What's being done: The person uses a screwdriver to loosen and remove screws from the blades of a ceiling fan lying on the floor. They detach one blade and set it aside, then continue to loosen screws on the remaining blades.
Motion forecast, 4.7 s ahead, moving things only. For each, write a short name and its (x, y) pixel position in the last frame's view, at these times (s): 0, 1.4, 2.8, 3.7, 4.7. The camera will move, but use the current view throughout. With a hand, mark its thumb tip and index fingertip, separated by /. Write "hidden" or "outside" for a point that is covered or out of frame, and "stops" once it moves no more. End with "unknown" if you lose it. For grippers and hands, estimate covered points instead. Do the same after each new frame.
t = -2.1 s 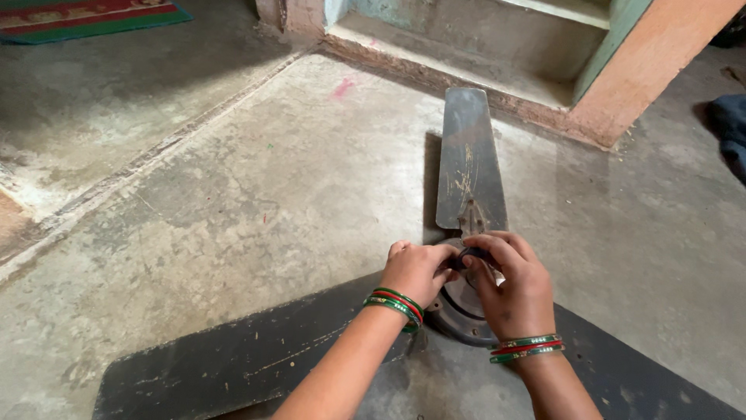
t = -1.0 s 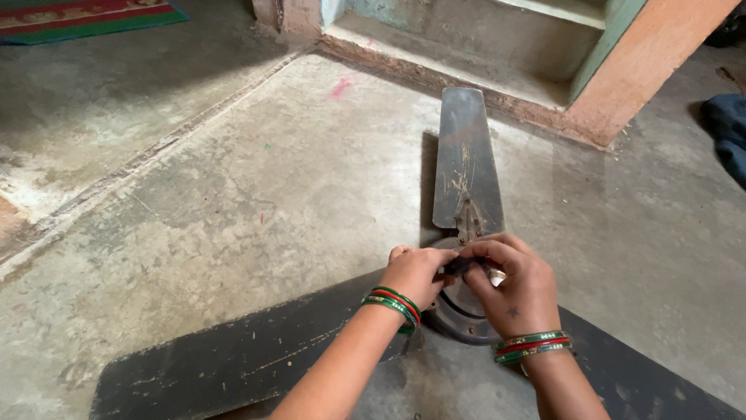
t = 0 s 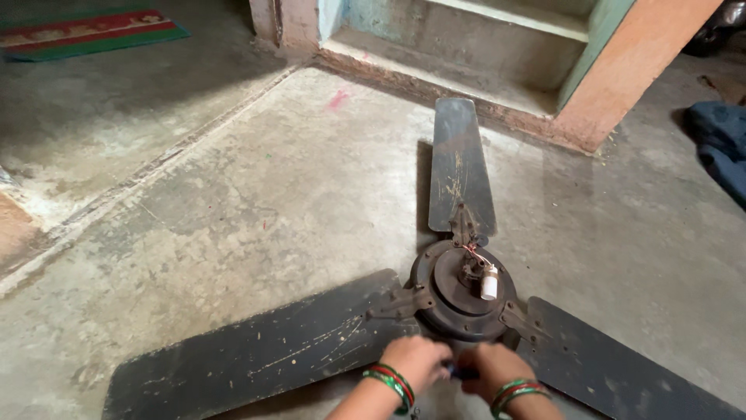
blue-handled screwdriver: (455, 370) (414, 418) (414, 418) (414, 418) hidden
scratched dark fan blade: (262, 350) (257, 352) (267, 350) (328, 246) (299, 230)
left hand: (446, 377)/(445, 363) (406, 346)/(413, 320) (345, 357)/(358, 326) (313, 319)/(329, 286) (323, 337)/(334, 295)
right hand: (468, 390)/(460, 371) (449, 346)/(452, 338) (425, 329)/(423, 325) (392, 329)/(390, 322) (338, 345)/(343, 296)

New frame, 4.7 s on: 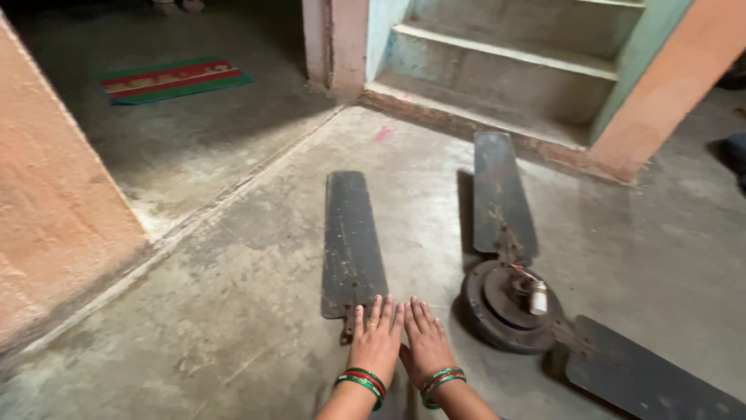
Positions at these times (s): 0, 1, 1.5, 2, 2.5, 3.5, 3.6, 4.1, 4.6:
blue-handled screwdriver: hidden (525, 408) (611, 390) (707, 365) (711, 326) (669, 294) (670, 298) (716, 306) (716, 305)
left hand: (390, 339)/(400, 301) (467, 387)/(464, 385) (506, 357)/(509, 359) (559, 376)/(569, 336) (575, 325)/(599, 288) (558, 331)/(558, 303) (561, 330)/(560, 302) (561, 328)/(558, 303) (561, 355)/(558, 332)
right hand: (402, 348)/(406, 303) (529, 419)/(522, 394) (579, 385)/(576, 384) (653, 365)/(653, 355) (681, 339)/(680, 323) (644, 299)/(644, 284) (654, 305)/(654, 292) (658, 313)/(650, 302) (650, 315)/(643, 303)

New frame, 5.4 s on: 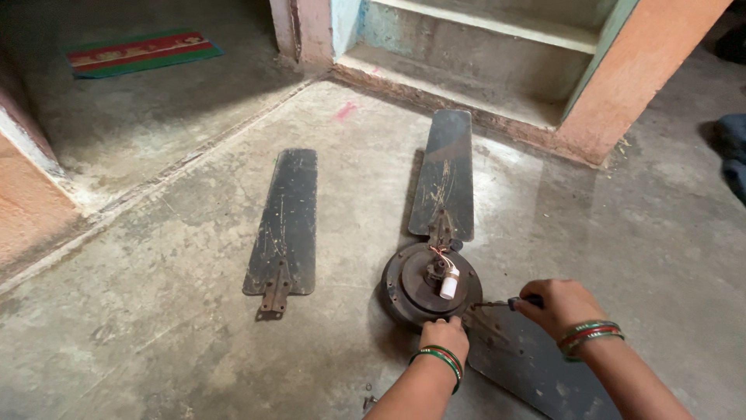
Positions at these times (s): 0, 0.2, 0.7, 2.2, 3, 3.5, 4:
blue-handled screwdriver: (511, 303) (506, 303) (491, 302) (487, 294) (492, 294) (509, 305) (495, 303)
left hand: (455, 344)/(454, 335) (454, 355)/(457, 332) (459, 347)/(462, 323) (454, 353)/(461, 333) stops
right hand: (517, 304)/(524, 301) (514, 302)/(520, 298) (499, 300)/(507, 296) (492, 291)/(506, 284) (507, 295)/(521, 296) (518, 310)/(531, 312) (498, 299)/(519, 300)

